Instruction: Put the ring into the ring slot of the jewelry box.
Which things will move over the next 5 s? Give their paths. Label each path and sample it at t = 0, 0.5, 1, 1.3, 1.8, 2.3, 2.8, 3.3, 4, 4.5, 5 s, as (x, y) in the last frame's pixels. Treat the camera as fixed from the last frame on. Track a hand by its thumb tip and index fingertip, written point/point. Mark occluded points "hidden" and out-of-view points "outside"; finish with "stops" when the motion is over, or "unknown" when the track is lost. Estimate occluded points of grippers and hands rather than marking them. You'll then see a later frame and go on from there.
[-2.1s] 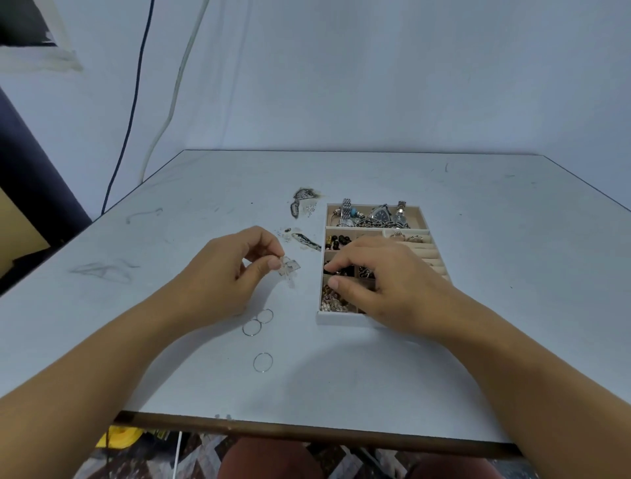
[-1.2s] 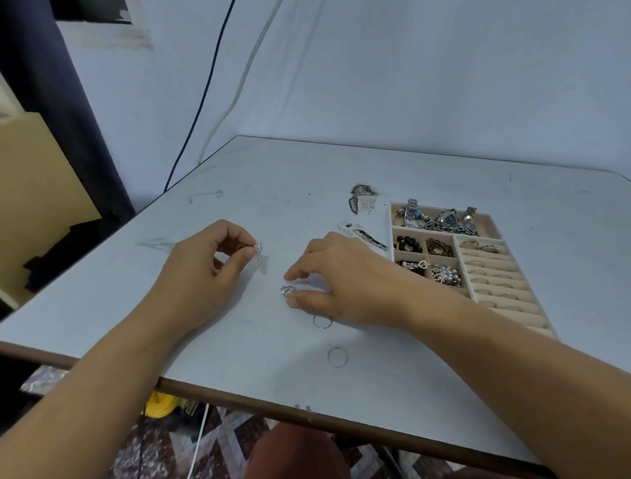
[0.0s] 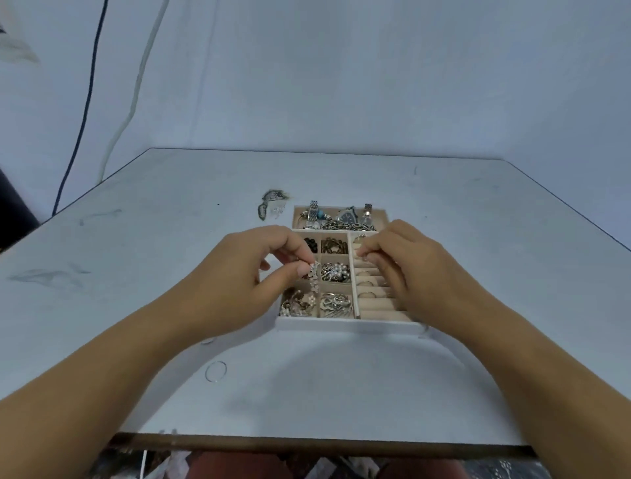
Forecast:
silver dangling earring: (314, 275) (345, 300) (337, 304) (337, 304) hidden hidden hidden hidden hidden hidden hidden
silver dangling earring: hidden (367, 260) (344, 275) (336, 290) hidden hidden hidden hidden hidden hidden hidden
thin silver ring: (200, 316) (200, 316) (200, 316) (200, 316) (200, 316) (200, 316) (218, 302) (177, 284) (190, 297) (324, 275) (374, 301)
thin silver ring: (223, 322) (223, 322) (223, 322) (223, 322) (223, 322) (223, 322) (223, 322) (223, 322) (222, 312) (416, 254) (406, 279)
left hand: (308, 266)/(316, 265) (346, 291)/(350, 290) (332, 329)/(313, 239) (329, 329)/(314, 238) (278, 265)/(275, 224) (229, 309)/(227, 285) (224, 308)/(211, 300) (173, 285)/(171, 282) (190, 293)/(191, 288) (322, 270)/(320, 273) (377, 297)/(374, 295)
right hand: (371, 249)/(359, 251) (376, 255)/(363, 253) (346, 275)/(342, 267) (340, 283)/(340, 285) (328, 269)/(325, 236) (328, 283)/(320, 251) (325, 281)/(319, 254) (209, 326)/(212, 305) (216, 314)/(221, 304) (414, 247)/(413, 248) (409, 274)/(409, 273)

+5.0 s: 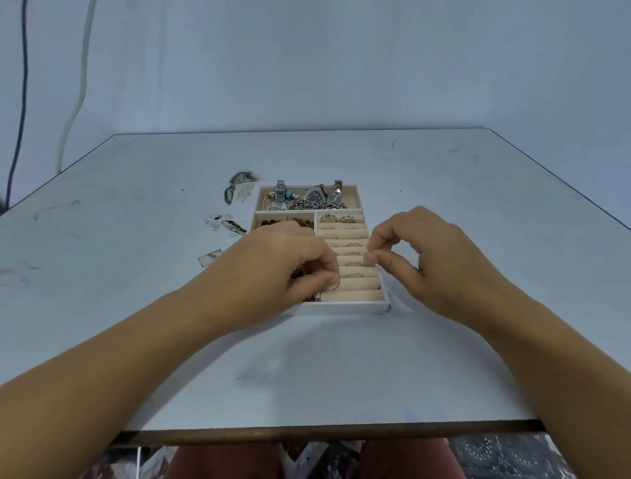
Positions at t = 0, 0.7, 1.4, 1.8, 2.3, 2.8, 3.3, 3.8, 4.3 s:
thin silver ring: (368, 257) (356, 280) hidden hidden hidden hidden hidden hidden hidden
thin silver ring: (162, 327) (162, 327) (162, 327) (162, 327) (162, 327) (168, 323) (146, 359) (169, 340) (181, 329)
left hand: (336, 277)/(334, 276) (301, 283)/(298, 228) (299, 285)/(298, 229) (207, 255)/(214, 220) (160, 335)/(170, 306) (173, 331)/(157, 322) (156, 334)/(162, 314) (159, 341)/(176, 324) (187, 337)/(188, 322)
right hand: (370, 252)/(370, 250) (355, 273)/(355, 274) (335, 265)/(324, 249) (264, 255)/(258, 223) (251, 268)/(243, 236) (257, 268)/(250, 238) (238, 279)/(231, 260) (243, 273)/(235, 261) (245, 274)/(235, 262)

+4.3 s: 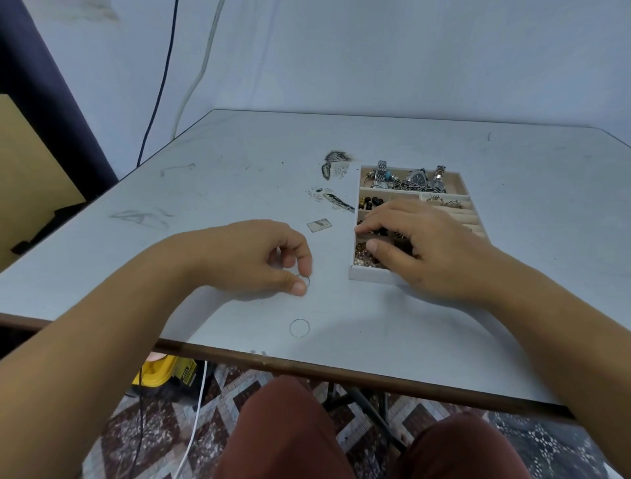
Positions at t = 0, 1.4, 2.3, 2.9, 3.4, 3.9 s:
thin silver ring: (304, 281) (268, 265) (454, 257) (463, 271) (457, 274) (457, 274)
thin silver ring: (300, 328) (297, 321) (493, 250) (502, 246) (486, 271) (484, 276)
left hand: (311, 289)/(310, 275) (270, 262)/(269, 259) (457, 252)/(459, 249) (473, 267)/(465, 270) (423, 240)/(421, 213) (422, 242)/(417, 215)
right hand: (369, 238)/(354, 228) (288, 326)/(299, 316) (502, 245)/(496, 235) (510, 243)/(506, 234) (497, 263)/(482, 258) (498, 265)/(472, 259)

